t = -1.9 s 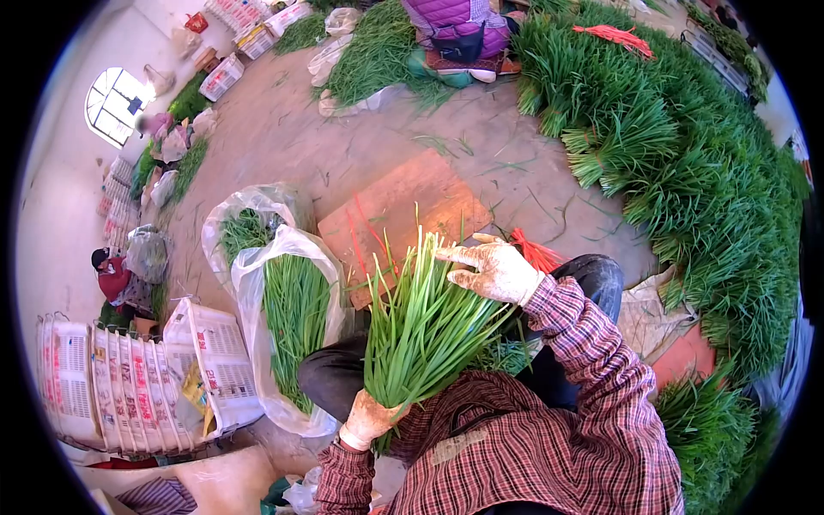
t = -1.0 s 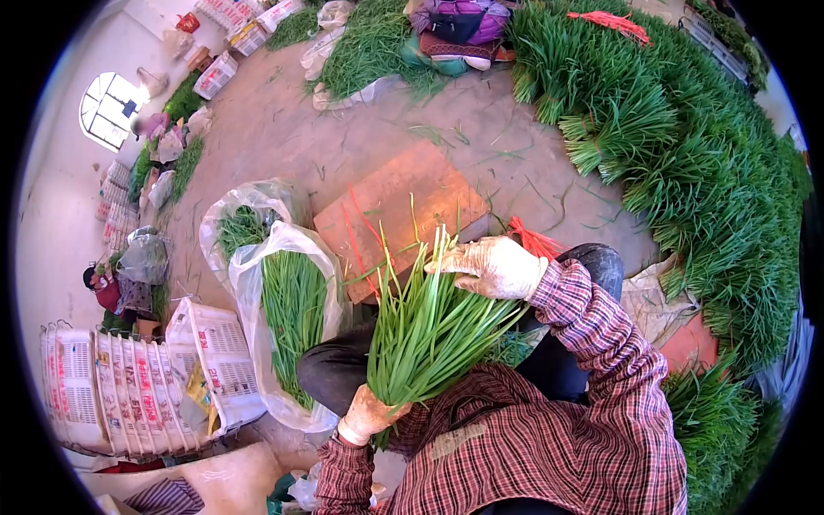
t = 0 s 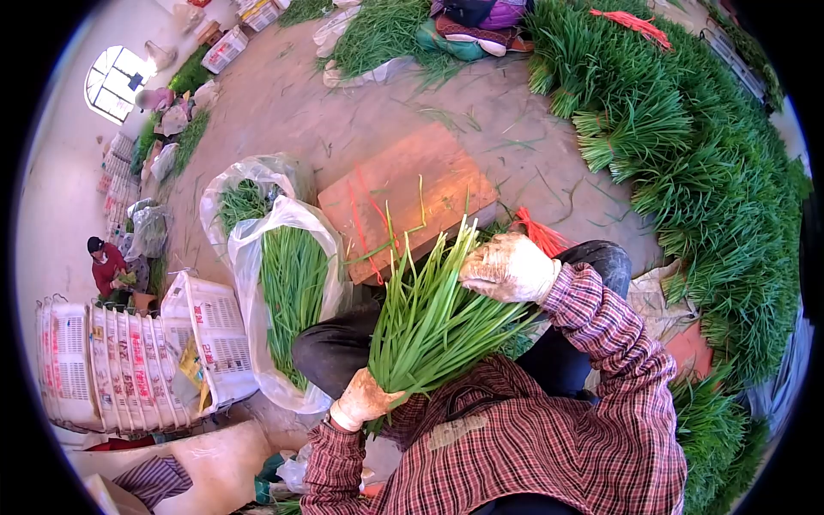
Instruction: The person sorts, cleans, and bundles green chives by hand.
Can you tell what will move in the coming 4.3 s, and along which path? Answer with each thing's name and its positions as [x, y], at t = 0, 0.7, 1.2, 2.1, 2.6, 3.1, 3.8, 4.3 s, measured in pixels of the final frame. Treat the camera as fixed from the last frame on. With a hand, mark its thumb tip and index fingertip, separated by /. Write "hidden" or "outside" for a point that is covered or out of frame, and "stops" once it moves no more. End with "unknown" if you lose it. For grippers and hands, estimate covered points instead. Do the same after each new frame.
bunch of green chives: [425, 324] [402, 318] [398, 288] [402, 396] [407, 403] [398, 397] [390, 403] [390, 402]
left hand: [404, 391]/[415, 370] [391, 377]/[394, 362] [379, 328]/[403, 323] [392, 465]/[392, 444] [379, 459]/[387, 445] [390, 465]/[403, 454] [394, 456]/[408, 445] [394, 459]/[409, 447]
right hand: [471, 286]/[468, 278] [529, 216]/[529, 197] [417, 362]/[385, 366] [403, 314]/[383, 313] [386, 292]/[383, 309] [415, 296]/[427, 273] [425, 265]/[424, 267] [408, 337]/[402, 327]

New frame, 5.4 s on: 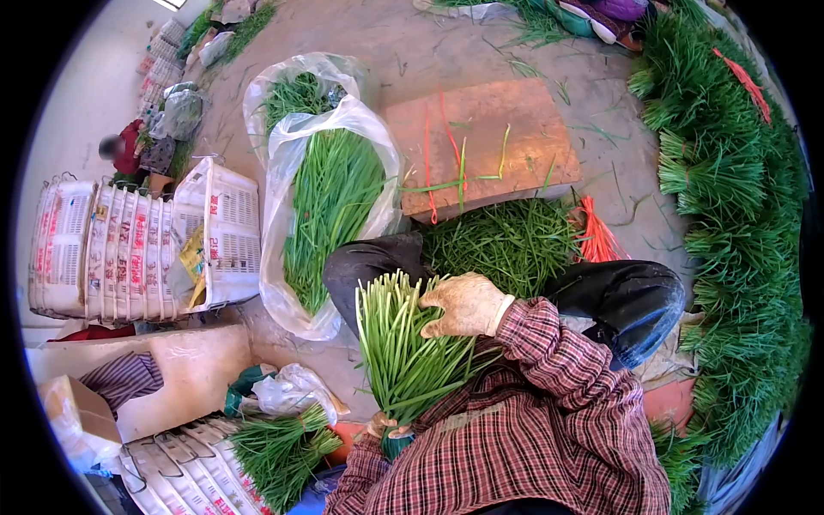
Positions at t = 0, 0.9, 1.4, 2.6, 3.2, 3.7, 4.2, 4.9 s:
bunch of green chives: [406, 354] [417, 351] [420, 349] [428, 351] [434, 358] [435, 360] [436, 354] [417, 341]
left hand: [393, 423]/[410, 413] [390, 418]/[408, 408] [386, 418]/[404, 408] [395, 408]/[385, 389] [385, 403]/[382, 382] [386, 403]/[382, 385] [388, 399]/[385, 384] [376, 397]/[387, 382]
right hand: [430, 334]/[430, 302] [443, 297]/[447, 292] [466, 285]/[466, 248] [517, 251]/[518, 218] [491, 263]/[490, 259] [434, 311]/[438, 308] [468, 261]/[475, 232] [459, 299]/[448, 270]

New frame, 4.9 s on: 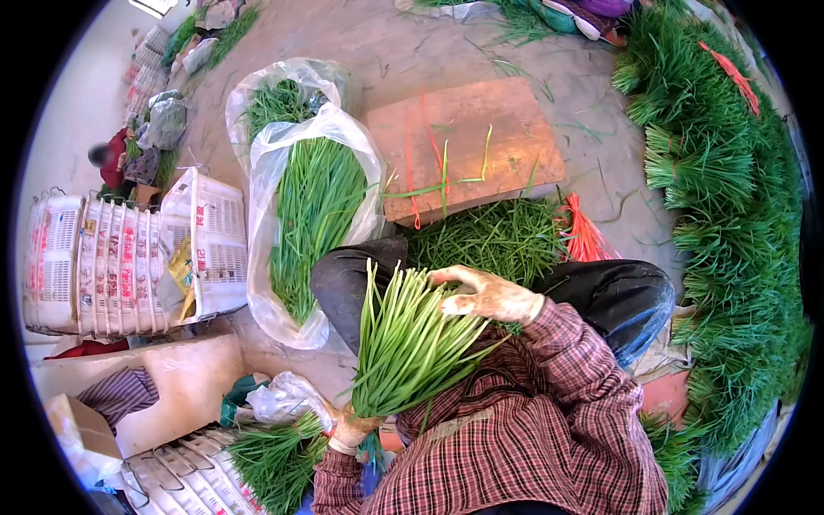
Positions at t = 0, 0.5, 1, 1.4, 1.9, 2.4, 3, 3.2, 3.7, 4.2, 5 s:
left hand: [368, 405]/[377, 389] [387, 420]/[384, 405] [388, 416]/[385, 398] [388, 425]/[389, 405] [379, 430]/[397, 420] [379, 428]/[398, 419] [379, 426]/[398, 417] [379, 426]/[398, 417] [380, 424]/[399, 415] [378, 422]/[396, 425] [391, 436]/[378, 396]
right hand: [443, 308]/[432, 278] [445, 333]/[426, 306] [447, 326]/[442, 306] [443, 323]/[438, 311] [437, 295]/[439, 291] [441, 276]/[440, 254] [416, 303]/[411, 288] [413, 314]/[415, 299] [412, 306]/[412, 297] [498, 364]/[513, 348] [443, 328]/[439, 307]

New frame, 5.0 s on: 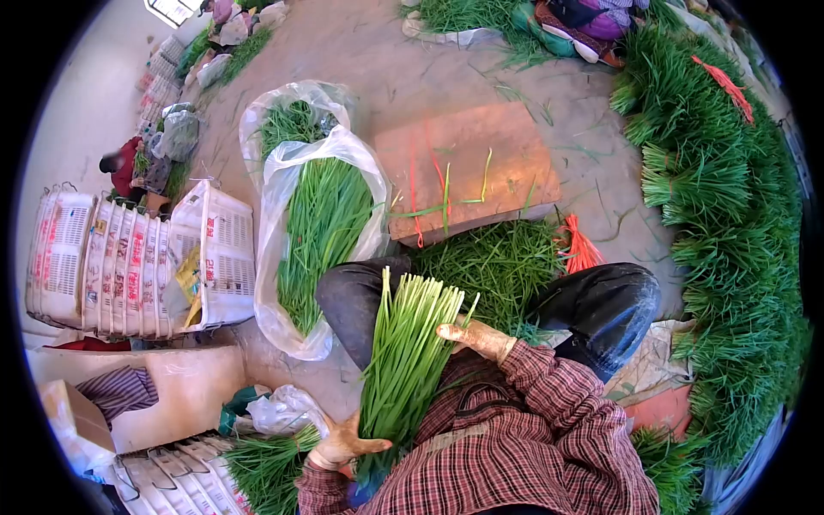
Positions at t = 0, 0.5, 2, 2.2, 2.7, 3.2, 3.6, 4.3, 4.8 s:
bunch of green chives: [403, 367] [414, 349] [412, 361] [413, 360] [410, 362] [411, 366] [410, 368] [431, 374] [435, 369]
left hand: [388, 441]/[377, 403] [428, 365]/[379, 308] [409, 357]/[385, 314] [412, 355]/[398, 318] [390, 343]/[386, 320] [400, 353]/[398, 325] [392, 343]/[408, 329] [438, 376]/[454, 344] [442, 376]/[460, 348]
right hand: [441, 334]/[439, 320] [428, 317]/[424, 316] [423, 337]/[414, 318] [423, 337]/[414, 312] [431, 332]/[422, 302] [428, 334]/[416, 309] [428, 337]/[417, 311] [432, 350]/[414, 302] [445, 336]/[436, 273]

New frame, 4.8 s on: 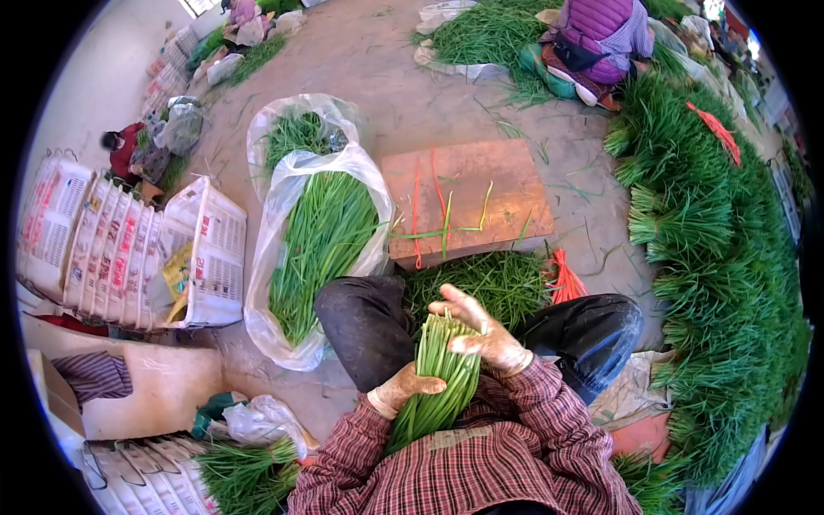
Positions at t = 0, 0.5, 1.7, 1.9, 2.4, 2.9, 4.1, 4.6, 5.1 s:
bunch of green chives: [438, 379] [445, 384] [440, 383] [463, 349] [556, 293] [569, 286] [555, 331] [557, 340] [527, 338]
left hand: [444, 385]/[459, 363] [448, 389]/[461, 363] [456, 377]/[461, 342] [439, 365]/[438, 323] [332, 295]/[320, 261] [523, 332]/[531, 302] [487, 321]/[494, 292] [454, 365]/[471, 319] [499, 325]/[497, 273]
right hand: [455, 344]/[444, 289] [476, 295]/[473, 290] [438, 346]/[427, 317] [514, 270]/[512, 244] [664, 227]/[659, 200] [655, 238]/[651, 206] [624, 262]/[619, 227] [588, 269]/[589, 241] [569, 273]/[568, 245]

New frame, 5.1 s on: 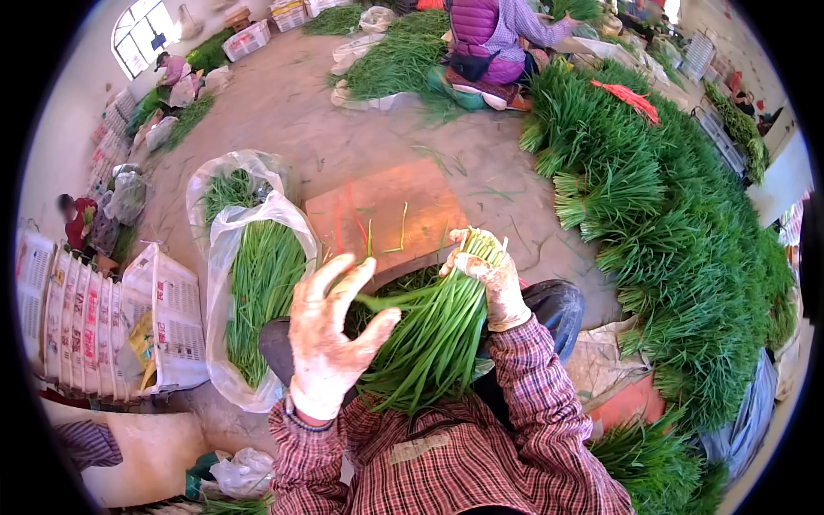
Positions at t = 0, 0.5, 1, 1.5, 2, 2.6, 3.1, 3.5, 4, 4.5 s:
bunch of green chives: [435, 328] [437, 336] [425, 349] [426, 351] [391, 317] [382, 297] [328, 318] [323, 329] [336, 335] [336, 348]
left hand: [388, 315]/[369, 268] [425, 298]/[417, 292] [406, 283]/[401, 280] [355, 274]/[339, 252] [430, 331]/[400, 265] [333, 360]/[313, 295] [282, 330]/[263, 284] [287, 339]/[272, 288] [286, 340]/[283, 281] [310, 360]/[331, 302]
right hand: [458, 260]/[456, 237] [440, 272]/[437, 248] [423, 328]/[401, 271] [412, 321]/[400, 273] [356, 305]/[359, 251] [249, 394]/[215, 312] [385, 352]/[378, 320] [381, 316]/[379, 293] [386, 288]/[384, 282] [382, 181]/[362, 188]

